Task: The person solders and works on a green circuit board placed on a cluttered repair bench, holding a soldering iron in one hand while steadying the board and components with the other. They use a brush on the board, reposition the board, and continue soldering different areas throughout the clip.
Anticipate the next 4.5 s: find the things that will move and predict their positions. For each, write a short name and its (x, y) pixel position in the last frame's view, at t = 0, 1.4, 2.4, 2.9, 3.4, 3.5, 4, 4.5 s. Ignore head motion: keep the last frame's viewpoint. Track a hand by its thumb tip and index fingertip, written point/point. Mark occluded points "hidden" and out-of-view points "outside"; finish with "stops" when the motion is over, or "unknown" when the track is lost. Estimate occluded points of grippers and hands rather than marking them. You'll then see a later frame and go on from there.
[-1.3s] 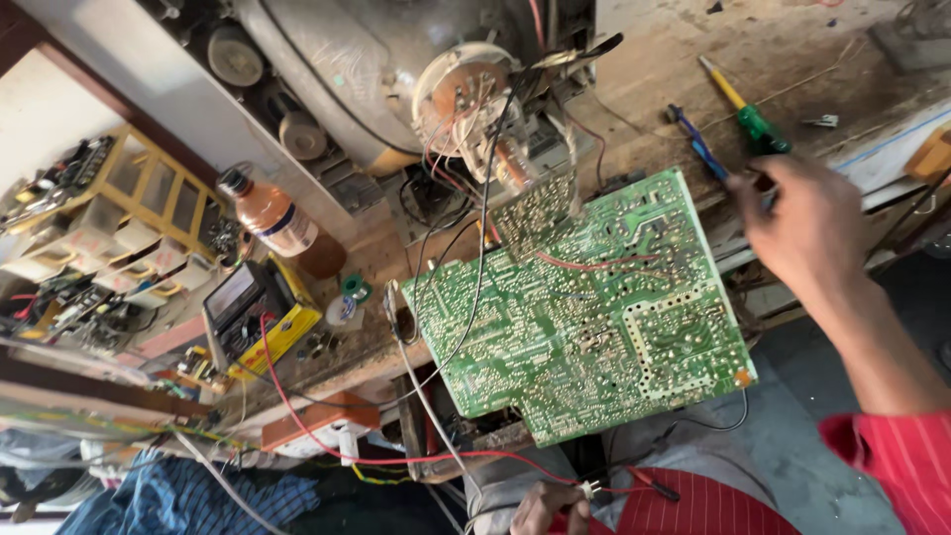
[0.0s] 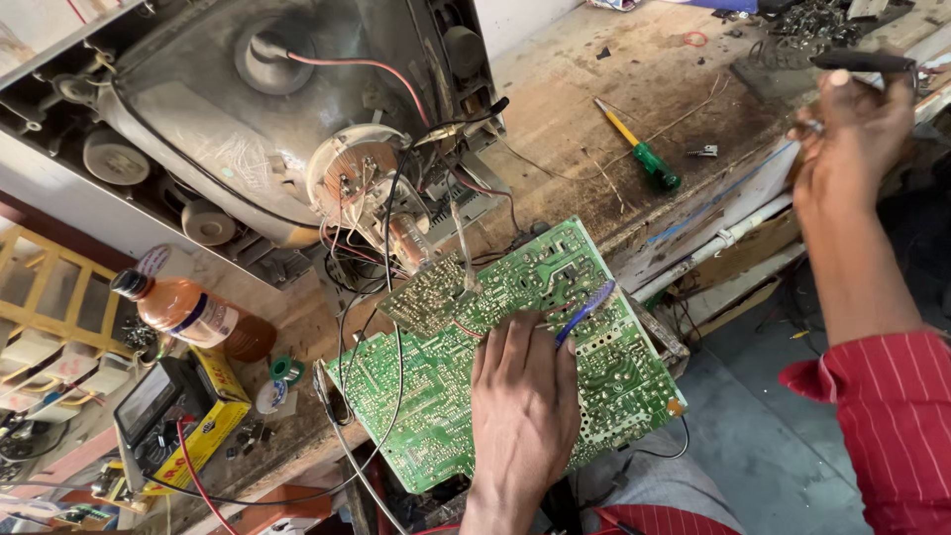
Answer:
blue toothbrush: (582, 314) (512, 307) (477, 283) (462, 298) (462, 295) (466, 293) (491, 284) (500, 269)
black-handled soldering iron: (832, 61) (750, 214) (654, 270) (621, 277) (612, 290) (615, 288) (617, 285) (624, 289)
left hand: (562, 340)/(550, 333) (501, 329)/(493, 316) (469, 333)/(460, 296) (456, 333)/(449, 309) (456, 333)/(451, 309) (459, 332)/(453, 308) (481, 338)/(470, 301) (495, 346)/(479, 289)
right hand: (834, 84)/(864, 58) (779, 214)/(766, 232) (705, 272)/(696, 284) (666, 274)/(662, 290) (650, 298)/(653, 301) (656, 297)/(658, 305) (663, 289)/(658, 309) (668, 293)/(665, 311)

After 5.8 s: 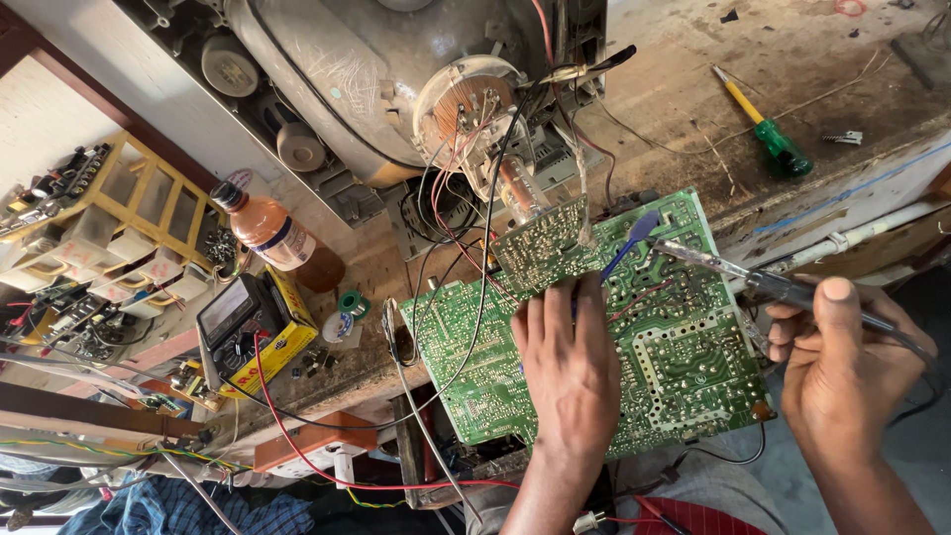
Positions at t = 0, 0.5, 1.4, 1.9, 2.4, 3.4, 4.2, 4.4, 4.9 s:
blue toothbrush: (621, 254) (599, 249) (614, 255) (614, 249) (607, 235) (589, 246) (609, 245) (612, 241) (622, 252)
black-handled soldering iron: (762, 281) (764, 281) (816, 269) (763, 279) (763, 277) (769, 281) (758, 290) (759, 288) (824, 271)
left hand: (585, 311)/(588, 275) (587, 290)/(577, 278) (596, 297)/(594, 297) (596, 297)/(588, 281) (597, 284)/(587, 269) (575, 292)/(567, 288) (591, 291)/(582, 286) (593, 287)/(584, 278) (603, 303)/(602, 294)
right hand: (828, 293)/(809, 308) (824, 290)/(803, 305) (898, 295)/(863, 311) (829, 292)/(809, 303) (830, 290)/(813, 310) (825, 295)/(819, 286) (783, 311)/(807, 280) (786, 305)/(809, 276) (900, 305)/(888, 294)

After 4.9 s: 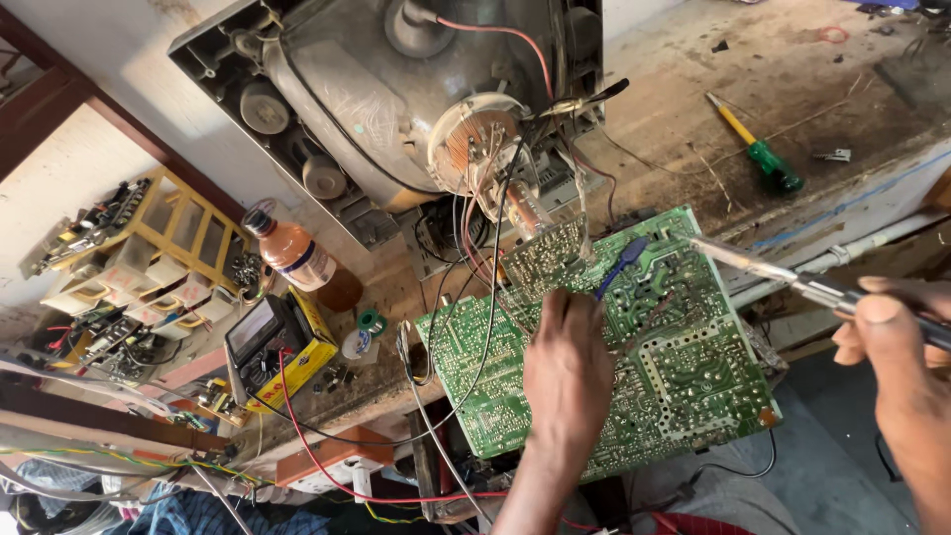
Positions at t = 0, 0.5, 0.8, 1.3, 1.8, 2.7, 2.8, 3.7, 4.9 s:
blue toothbrush: (615, 272) (589, 266) (596, 263) (611, 259) (612, 265) (594, 270) (594, 269) (608, 261) (637, 268)
black-handled soldering iron: (810, 287) (752, 298) (742, 301) (732, 296) (834, 277) (765, 278) (765, 277) (763, 279) (824, 276)
left hand: (601, 320)/(599, 312) (575, 312)/(568, 308) (583, 307)/(575, 301) (594, 302)/(586, 296) (590, 328)/(604, 309) (580, 313)/(572, 307) (580, 312)/(572, 306) (594, 302)/(586, 296) (613, 314)/(615, 301)
right hand: (882, 316)/(872, 307) (794, 309)/(802, 292) (766, 314)/(786, 291) (748, 310)/(769, 286) (885, 297)/(875, 293) (827, 276)/(815, 299) (824, 276)/(810, 299) (818, 282)/(808, 295) (900, 290)/(881, 310)

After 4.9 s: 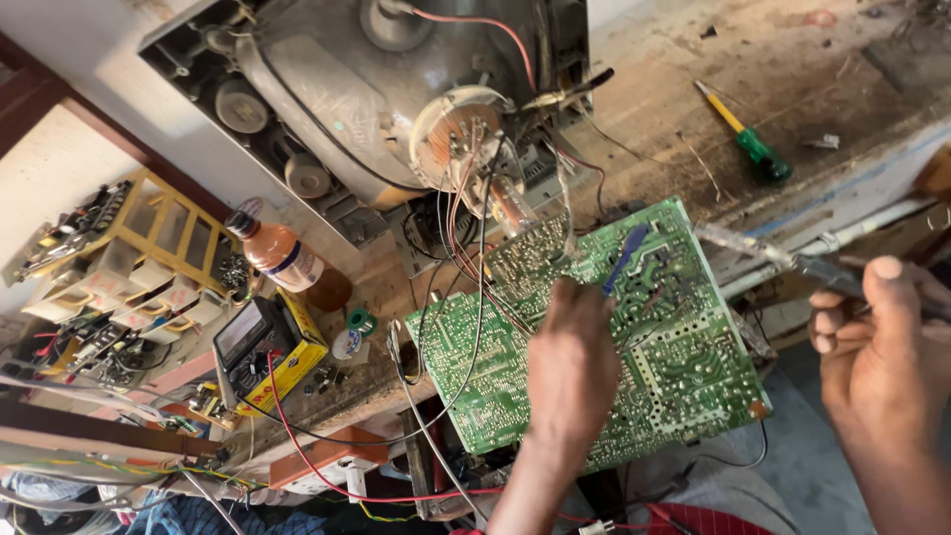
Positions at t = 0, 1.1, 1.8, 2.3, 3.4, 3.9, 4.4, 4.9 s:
blue toothbrush: (621, 263) (595, 248) (601, 237) (637, 268) (600, 248) (603, 244) (643, 276) (583, 275)
black-handled soldering iron: (810, 266) (748, 274) (746, 276) (822, 263) (743, 290) (740, 296) (844, 279) (751, 279)
left hand: (598, 310)/(599, 297) (583, 293)/(574, 285) (591, 278)/(579, 270) (602, 329)/(614, 309) (591, 290)/(581, 284) (594, 283)/(583, 275) (608, 338)/(619, 313) (568, 322)/(560, 318)
right hand: (884, 280)/(866, 300) (807, 274)/(790, 291) (803, 281)/(787, 298) (900, 278)/(873, 292) (796, 293)/(780, 316) (792, 296)/(770, 322) (931, 319)/(883, 316) (802, 290)/(801, 278)

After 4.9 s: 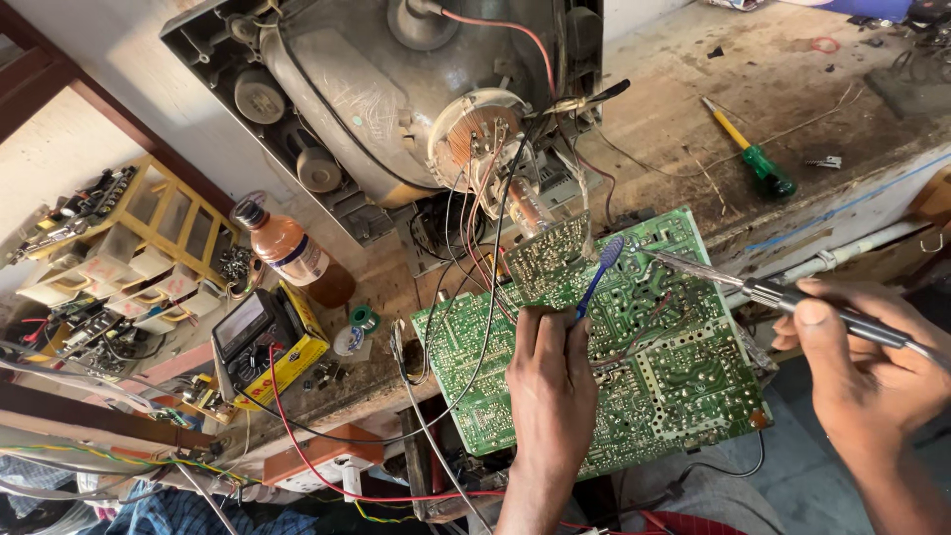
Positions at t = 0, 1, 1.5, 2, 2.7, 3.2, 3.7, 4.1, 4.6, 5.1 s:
blue toothbrush: (596, 279) (619, 252) (641, 282) (585, 294) (592, 284) (590, 275) (595, 269) (599, 266) (595, 264) (635, 277)
black-handled soldering iron: (759, 290) (754, 284) (818, 289) (774, 281) (754, 282) (752, 284) (755, 283) (755, 282) (756, 283) (834, 273)
left hand: (579, 324)/(571, 321) (605, 294)/(596, 285) (619, 325)/(612, 327) (570, 335)/(562, 329) (579, 323)/(570, 314) (579, 313)/(570, 300) (585, 308)/(576, 297) (588, 308)/(578, 296) (587, 309)/(582, 303) (603, 338)/(625, 311)
right hand: (810, 301)/(808, 290) (803, 306)/(811, 292) (901, 316)/(880, 317) (838, 280)/(821, 302) (820, 279)/(807, 315) (816, 281)/(803, 309) (822, 275)/(803, 295) (821, 276)/(803, 296) (819, 288)/(807, 313) (914, 305)/(879, 314)

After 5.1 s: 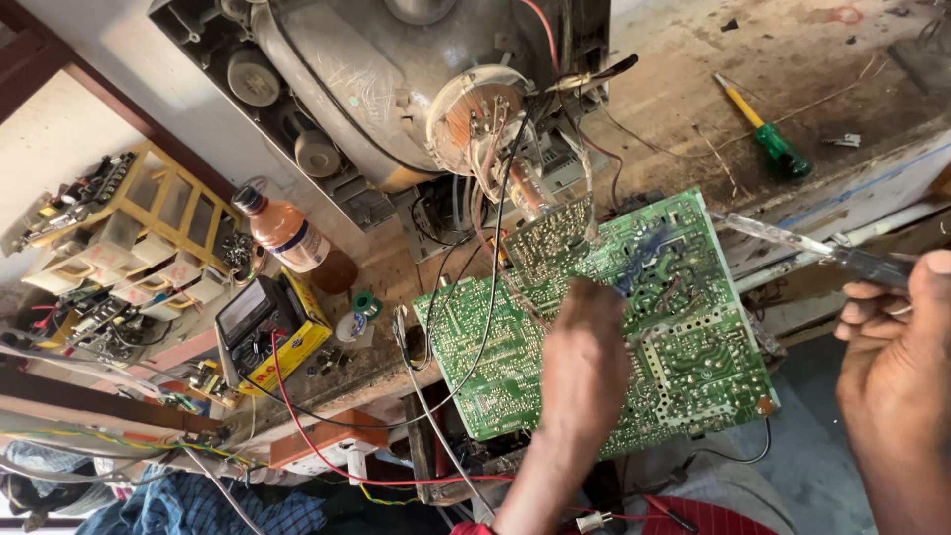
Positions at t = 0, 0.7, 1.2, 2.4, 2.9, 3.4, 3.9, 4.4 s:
blue toothbrush: (637, 262) (601, 250) (617, 251) (580, 277) (586, 274) (604, 267) (615, 254) (619, 254)
black-handled soldering iron: (847, 257) (765, 269) (778, 272) (784, 287) stops
left hand: (604, 325)/(627, 297) (586, 297)/(577, 290) (594, 309)/(609, 286) (566, 322)/(559, 318) (574, 320)/(564, 320) (588, 314)/(580, 311) (601, 300)/(593, 296) (604, 300)/(596, 295)
right hand: (930, 290)/(893, 299) (833, 262)/(816, 290) (857, 275)/(839, 299) (855, 293)/(834, 317) (848, 290)/(833, 317) (845, 288)/(829, 317) (849, 287)/(834, 311) (848, 280)/(827, 307)

